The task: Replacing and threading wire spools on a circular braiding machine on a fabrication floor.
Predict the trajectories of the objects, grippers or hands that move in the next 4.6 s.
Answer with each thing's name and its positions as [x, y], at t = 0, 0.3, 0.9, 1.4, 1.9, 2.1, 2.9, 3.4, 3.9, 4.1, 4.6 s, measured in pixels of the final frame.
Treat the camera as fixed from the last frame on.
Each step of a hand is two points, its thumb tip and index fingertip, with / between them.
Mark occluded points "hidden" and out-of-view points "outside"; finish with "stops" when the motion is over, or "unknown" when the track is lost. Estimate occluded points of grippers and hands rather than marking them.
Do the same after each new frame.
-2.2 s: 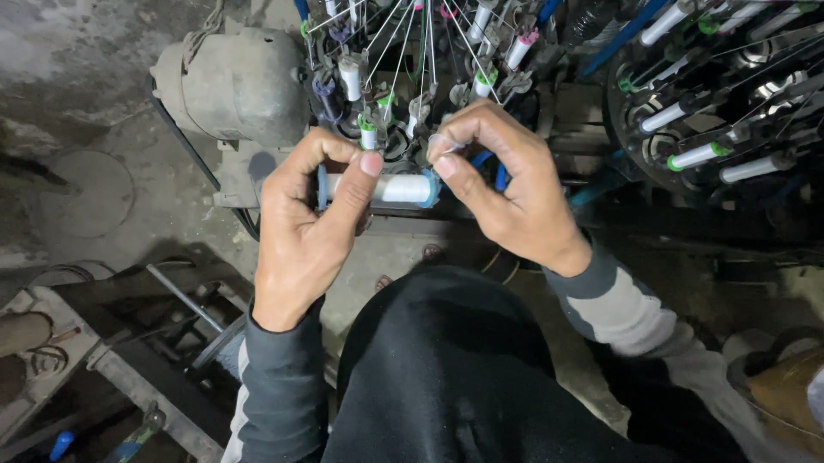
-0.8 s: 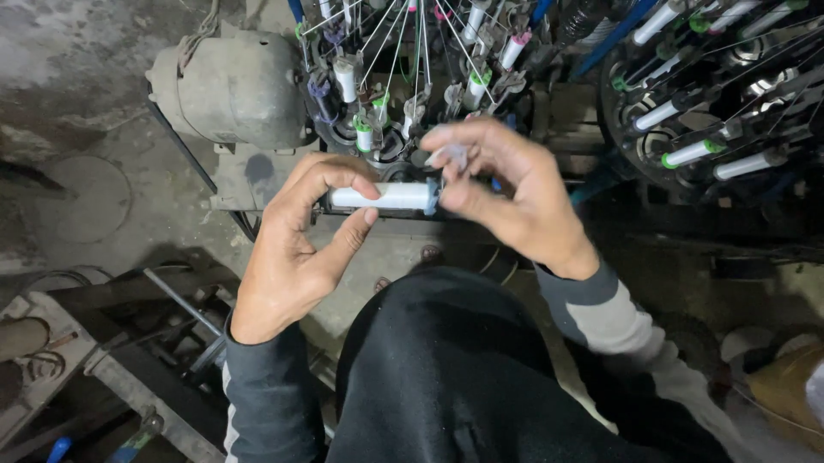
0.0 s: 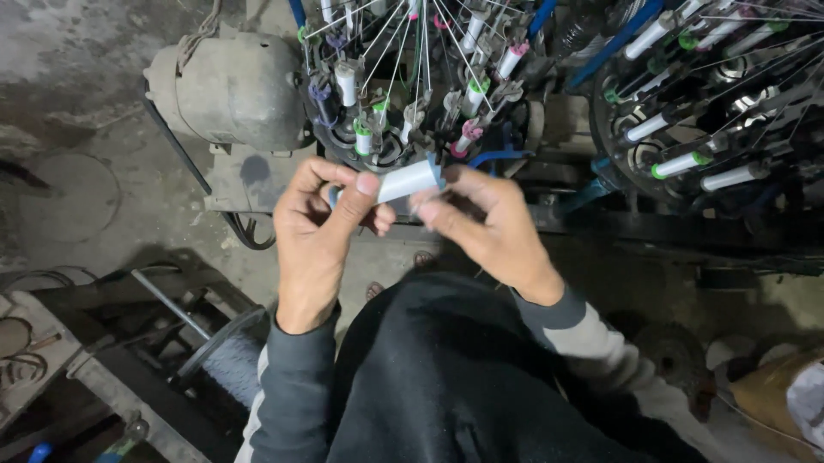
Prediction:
white thread bobbin with blue ends: [390, 185] [409, 179] [414, 176] [417, 187] [417, 173] [408, 166] [413, 183] [279, 228] [314, 251] [293, 224] [278, 173]
small wad of loose white thread: [425, 199] [449, 164] [452, 147] [456, 162] [456, 144] [448, 162] [452, 168] hidden hidden hidden hidden
left hand: [370, 181]/[359, 187] [392, 195]/[382, 189] [414, 198]/[402, 176] [400, 195]/[416, 182] [413, 198]/[407, 173] [408, 185]/[398, 168] [421, 189]/[411, 174] [264, 216]/[271, 235] [311, 231]/[320, 241] [294, 222]/[296, 226] [270, 180]/[264, 186]
right hand: [417, 210]/[413, 208] [437, 175]/[437, 181] [443, 167]/[446, 154] [440, 172]/[455, 177] [445, 158]/[447, 155] [447, 171]/[446, 184] [447, 176]/[447, 175] [482, 244]/[492, 220] [541, 252]/[547, 265] [548, 272]/[560, 273] [500, 326]/[512, 331]

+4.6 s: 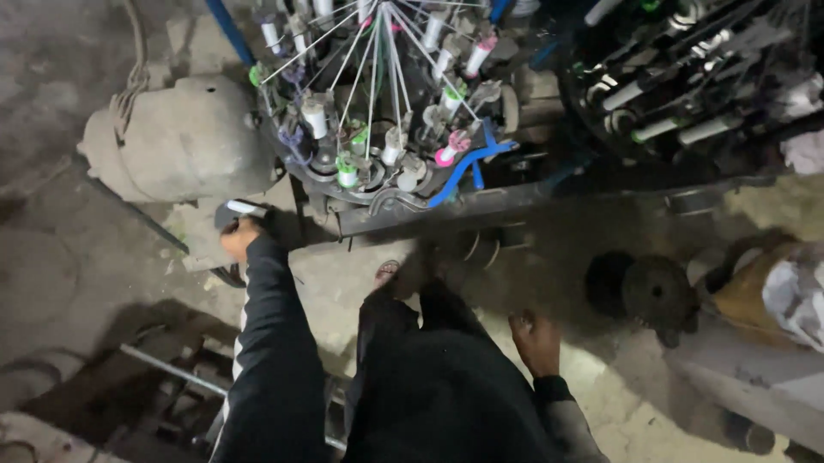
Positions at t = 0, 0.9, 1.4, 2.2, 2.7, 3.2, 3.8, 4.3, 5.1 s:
small wad of loose white thread: hidden [583, 273] [716, 240] hidden hidden hidden hidden hidden hidden
left hand: [241, 219]/[236, 226] [567, 282]/[561, 276] [716, 242]/[713, 250] outside/[822, 199] outside outside outside outside outside
right hand: [509, 315]/[520, 315] [656, 288]/[608, 273] [798, 352]/[771, 352] outside outside outside outside outside outside

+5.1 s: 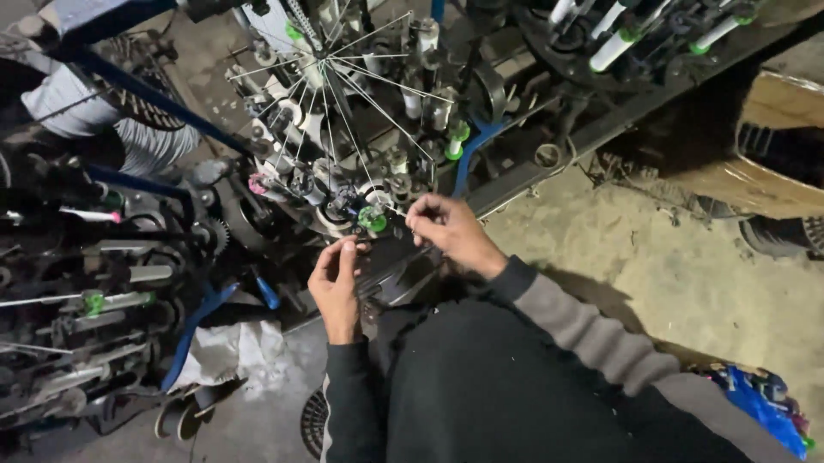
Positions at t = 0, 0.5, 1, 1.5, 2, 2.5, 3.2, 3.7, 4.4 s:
left hand: [352, 244]/[354, 238] [382, 239]/[382, 237] [396, 250]/[395, 248] [367, 234]/[363, 226] [383, 190]/[364, 165] [350, 192]/[355, 180] [380, 222]/[372, 209] [377, 225]/[367, 208] [401, 238]/[404, 235]
right hand: [411, 221]/[407, 223] [383, 252]/[383, 254] [412, 216]/[410, 215] [404, 205]/[405, 207] [409, 204]/[413, 203] [396, 207]/[396, 208] [413, 214]/[414, 215] [409, 224]/[409, 222] [419, 244]/[423, 250]

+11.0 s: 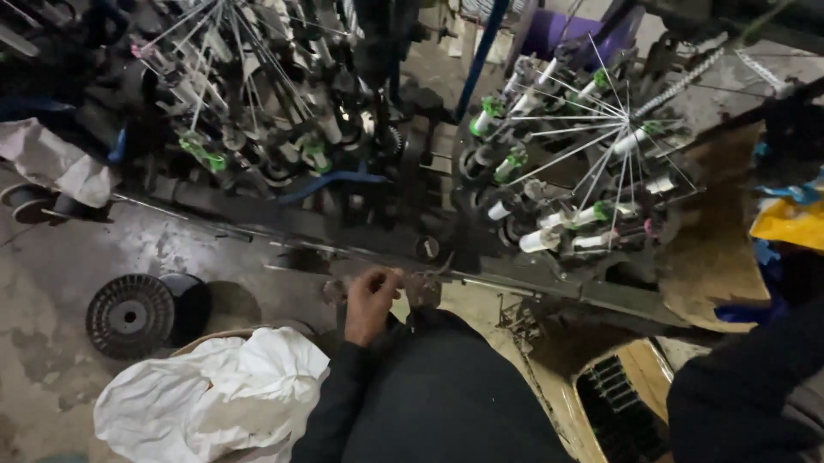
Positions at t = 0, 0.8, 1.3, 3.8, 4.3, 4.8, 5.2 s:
left hand: [394, 271]/[397, 282] [191, 236]/[190, 234] [127, 286]/[138, 290] unknown

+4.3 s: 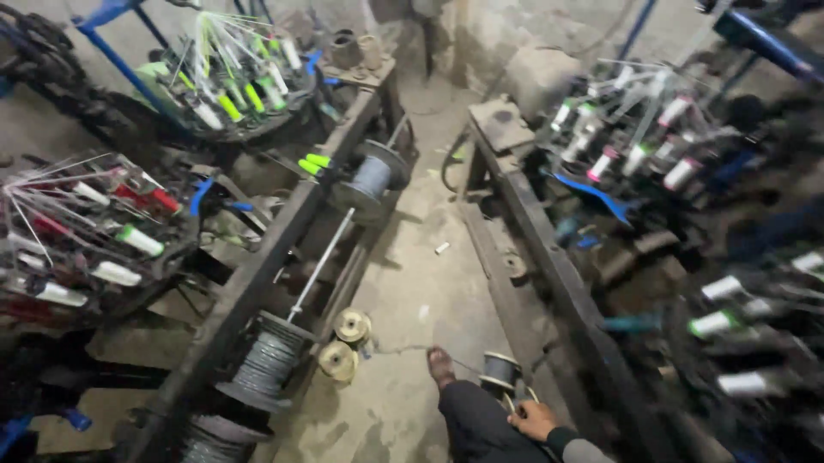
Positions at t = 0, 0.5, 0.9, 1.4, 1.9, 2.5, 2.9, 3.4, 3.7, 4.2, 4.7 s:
right hand: [505, 415]/[518, 420] [447, 282]/[458, 283] [410, 214]/[417, 222] [370, 85]/[370, 112] [316, 27]/[322, 48] [306, 30]/[310, 37] [313, 42]/[311, 45] [310, 42]/[316, 44] [321, 41]/[316, 45] [329, 47]/[317, 43] [421, 137]/[429, 145]

